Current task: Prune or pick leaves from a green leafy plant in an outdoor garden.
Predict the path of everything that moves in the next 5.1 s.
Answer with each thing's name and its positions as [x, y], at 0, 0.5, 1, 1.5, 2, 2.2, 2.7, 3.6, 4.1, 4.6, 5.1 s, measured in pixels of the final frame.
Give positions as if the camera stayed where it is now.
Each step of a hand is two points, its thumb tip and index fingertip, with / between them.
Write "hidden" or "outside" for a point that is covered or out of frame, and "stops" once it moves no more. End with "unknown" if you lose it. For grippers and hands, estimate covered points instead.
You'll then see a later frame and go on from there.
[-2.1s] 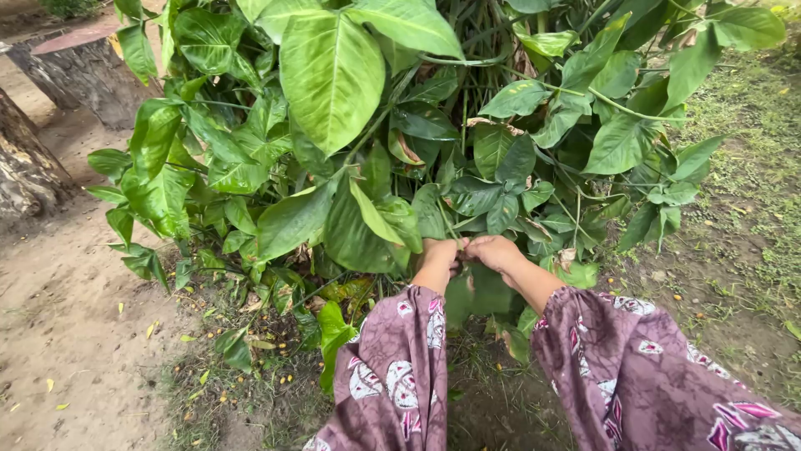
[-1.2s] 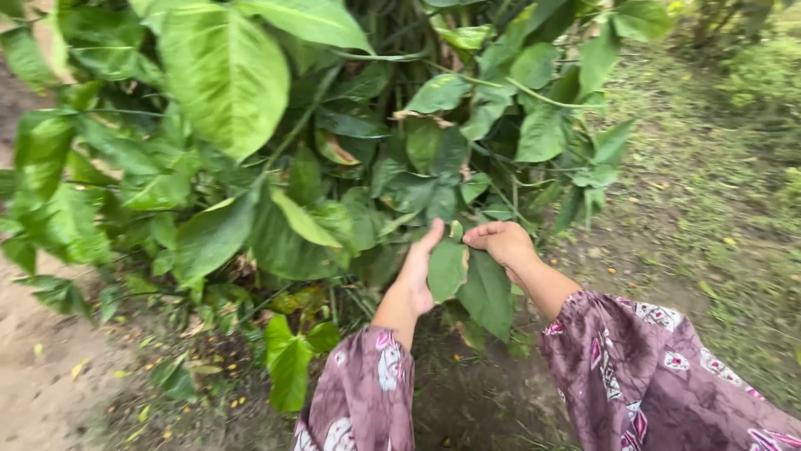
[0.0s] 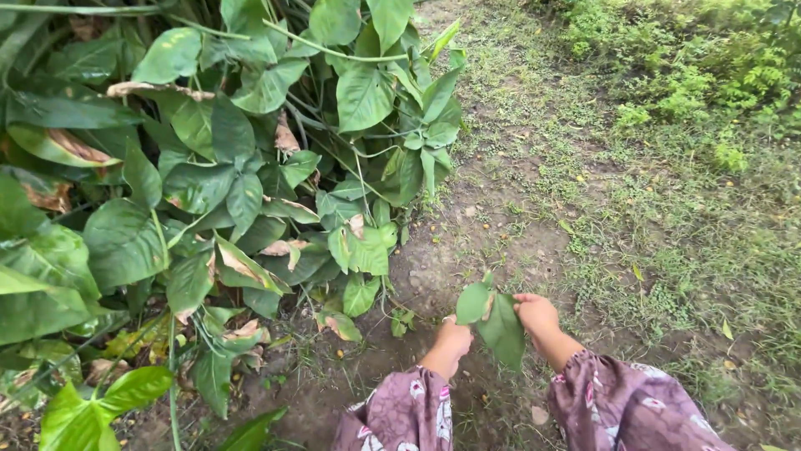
green lobed leaf with a small tan spot: [493, 322] [463, 349] [463, 349] [463, 349] [463, 349] [463, 349] [463, 349] [463, 349] [463, 349] hidden hidden
green lobed leaf with a yellow-brown edge: [222, 273] [222, 273] [231, 272] [242, 271] [241, 256] [239, 264] [237, 272] [378, 304] [520, 320] [461, 328] [461, 328]
left hand: [468, 334]/[467, 319] [452, 314]/[443, 300] [283, 252]/[287, 263] [209, 246]/[211, 236] [231, 224]/[242, 219] [223, 210]/[246, 207] [241, 201]/[251, 203] [374, 264]/[387, 260] [490, 320]/[491, 312] [472, 338]/[476, 338] [331, 314]/[333, 306]
right hand: [515, 309]/[512, 298] [472, 281]/[481, 270] [295, 244]/[285, 243] [214, 229]/[226, 242] [234, 200]/[229, 214] [246, 206]/[242, 213] [255, 214]/[252, 217] [405, 259]/[400, 256] [529, 296]/[546, 292] [494, 288]/[492, 277] [349, 293]/[343, 290]

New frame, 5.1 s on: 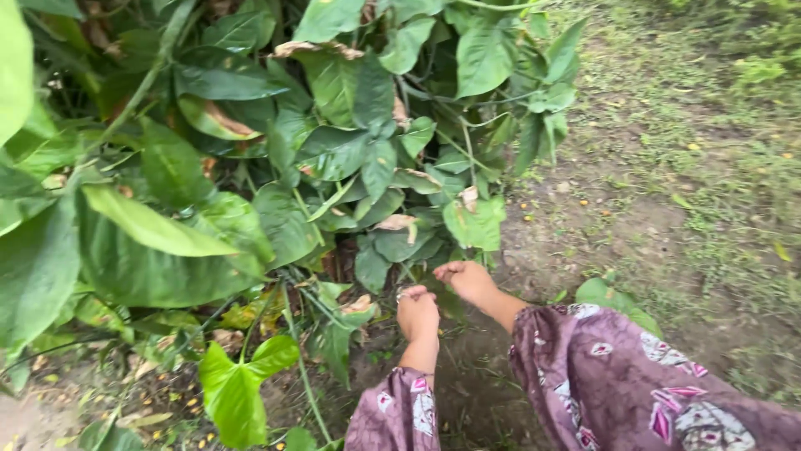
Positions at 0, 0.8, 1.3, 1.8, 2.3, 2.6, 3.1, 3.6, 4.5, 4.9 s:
small dull green leaf: [448, 301] [449, 309] [467, 319] [508, 299] [593, 308] [620, 336] hidden hidden hidden hidden
dark pointed leaf with a dried tan lobe: [340, 332] [340, 332] [340, 332] [340, 332] [340, 332] [340, 332] [340, 332] [340, 332] [362, 317] [370, 315]
left hand: [426, 297]/[428, 289] [422, 276]/[412, 270] [435, 280]/[433, 279] [479, 269]/[492, 285] [577, 297]/[590, 313] [550, 302]/[556, 319] [440, 282]/[448, 282] [284, 275]/[285, 268] [342, 271]/[344, 278] [347, 276]/[345, 281]
right hand: [442, 276]/[435, 273] [429, 292]/[427, 293] [441, 291]/[440, 292] [490, 259]/[486, 267] [602, 287]/[590, 280] [614, 291]/[608, 290] [477, 275]/[467, 280] [345, 295]/[325, 283] [345, 279]/[345, 282] [352, 290]/[355, 292]

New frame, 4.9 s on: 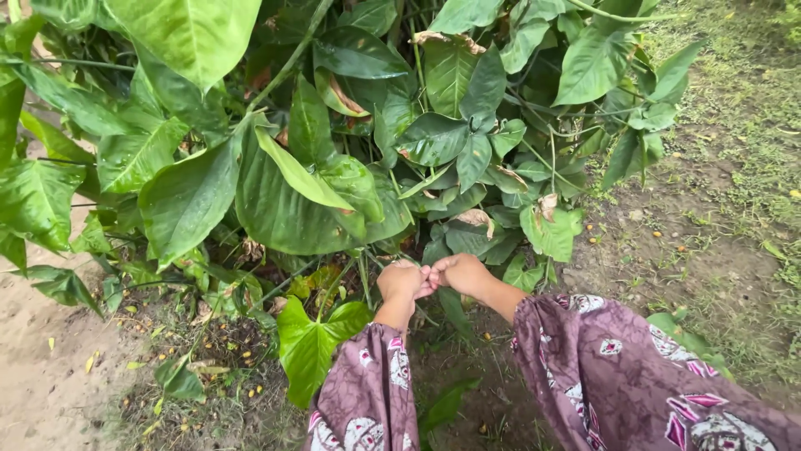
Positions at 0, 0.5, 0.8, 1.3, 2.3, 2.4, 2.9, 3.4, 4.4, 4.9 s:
dark pointed leaf with a dried tan lobe: [452, 307] [480, 316] [570, 313] [709, 409] stops
pale green leaf with brown margins: hidden hidden hidden [403, 289] [375, 291] [388, 287] [383, 296] [414, 305] [442, 305] [447, 302]
left hand: [428, 267]/[426, 270] [448, 256]/[457, 269] [546, 289]/[549, 303] [628, 299]/[612, 309] [370, 313]/[366, 320] [362, 317]/[357, 324] [367, 293]/[373, 300] [367, 263]/[371, 266] [420, 252]/[423, 249] [426, 235]/[432, 239]
right hand: [432, 280]/[434, 284] [470, 271]/[469, 277] [563, 281]/[568, 285] [695, 313]/[701, 316] [442, 297]/[426, 293] [428, 288]/[415, 282] [367, 267]/[376, 261] [402, 267]/[406, 268] [427, 267]/[427, 270] [435, 263]/[430, 266]

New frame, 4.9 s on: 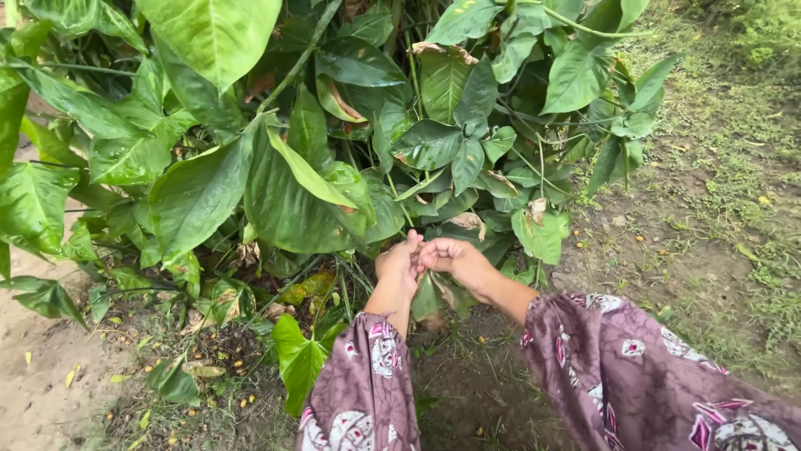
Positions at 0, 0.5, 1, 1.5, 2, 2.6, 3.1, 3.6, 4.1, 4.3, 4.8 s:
pale green leaf with brown margins: [436, 297] [533, 301] [624, 324] [658, 332] stops
withered green and brown leaf: [391, 319] [391, 319] [391, 319] [391, 319] [391, 319] [391, 319] [391, 304] [389, 309] [413, 280] [414, 274] [417, 285]
left hand: [413, 235]/[419, 239] [498, 287]/[501, 282] [588, 314]/[584, 309] [603, 320]/[605, 317] [518, 299]/[523, 299] [361, 324]/[356, 308] [372, 309]/[377, 286] [365, 311]/[364, 308] [374, 263]/[373, 256] [384, 254]/[391, 263] [392, 255]/[399, 255]
right hand: [424, 258]/[419, 261] [517, 250]/[512, 268] [637, 308]/[636, 299] [678, 312]/[665, 311] [537, 296]/[524, 295] [426, 308]/[416, 308] [398, 297]/[398, 292] [391, 301]/[390, 295] [419, 256]/[415, 254] [417, 248]/[411, 248] [400, 248]/[400, 260]

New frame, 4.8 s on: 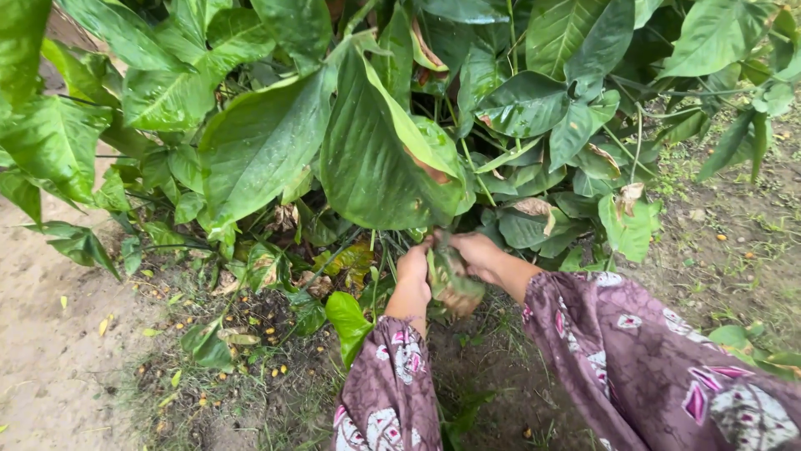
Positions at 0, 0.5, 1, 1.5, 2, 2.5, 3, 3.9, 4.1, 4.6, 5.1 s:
withered green and brown leaf: [454, 279] [443, 283] [451, 290] [481, 296] [685, 341] [777, 428] stops
light green leaf with a dried pinkish tip: [630, 223] [630, 223] [630, 223] [630, 223] [630, 223] [630, 223] [630, 223] [599, 243] [600, 241] [590, 228] [611, 268]
left hand: [427, 241]/[435, 242] [425, 239]/[426, 242] [434, 249]/[438, 249] [449, 233]/[453, 238] [561, 304]/[563, 309] [601, 304]/[601, 311] [584, 216]/[588, 218] [561, 217]/[555, 218] [579, 220]/[560, 230] [580, 225]/[579, 229] [573, 238]/[565, 231]
right hand: [439, 235]/[436, 248] [435, 254]/[428, 251] [449, 263]/[446, 262] [474, 267]/[469, 269] [664, 296]/[658, 301] [785, 339]/[794, 347] [669, 270]/[668, 267] [587, 196]/[581, 202] [583, 193]/[573, 192] [576, 195]/[580, 199] [622, 237]/[618, 222]

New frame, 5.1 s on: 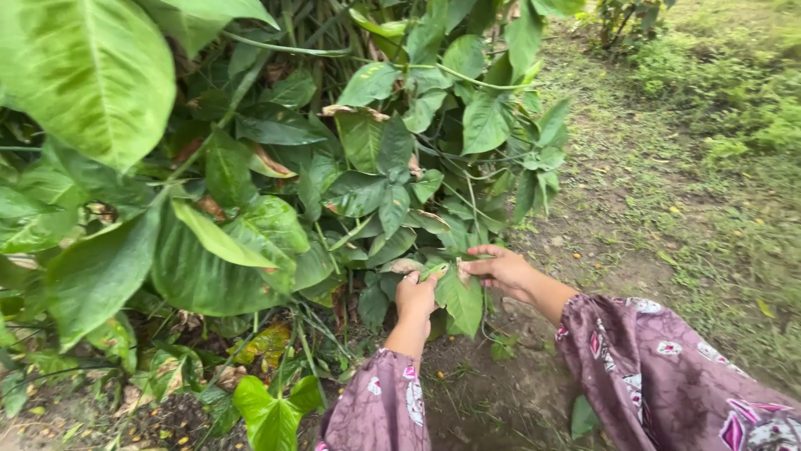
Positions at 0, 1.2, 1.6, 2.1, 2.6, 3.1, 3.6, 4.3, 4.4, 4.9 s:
light green leaf with a dried pinkish tip: [458, 292] [650, 378] stops
dark lobed leaf with a curled brown edge: [390, 283] [390, 283] [390, 283] [387, 290] [385, 292] [403, 311] [427, 328] [475, 404] [475, 404] [476, 393]
left hand: [435, 274]/[431, 268] [576, 330]/[571, 323] [431, 295]/[424, 295] [381, 292]/[371, 280] [398, 293]/[391, 289] [367, 264]/[377, 266] [398, 271]/[410, 272] [432, 340]/[425, 334] [441, 357]/[434, 349] [480, 440]/[460, 390]
right hand: [467, 265]/[465, 253] [626, 294]/[628, 292] [482, 264]/[478, 258] [401, 286]/[397, 276] [377, 271]/[382, 261] [397, 276]/[381, 273] [419, 295]/[411, 299] [485, 362]/[481, 357] [498, 403]/[490, 378] [485, 411]/[481, 402]

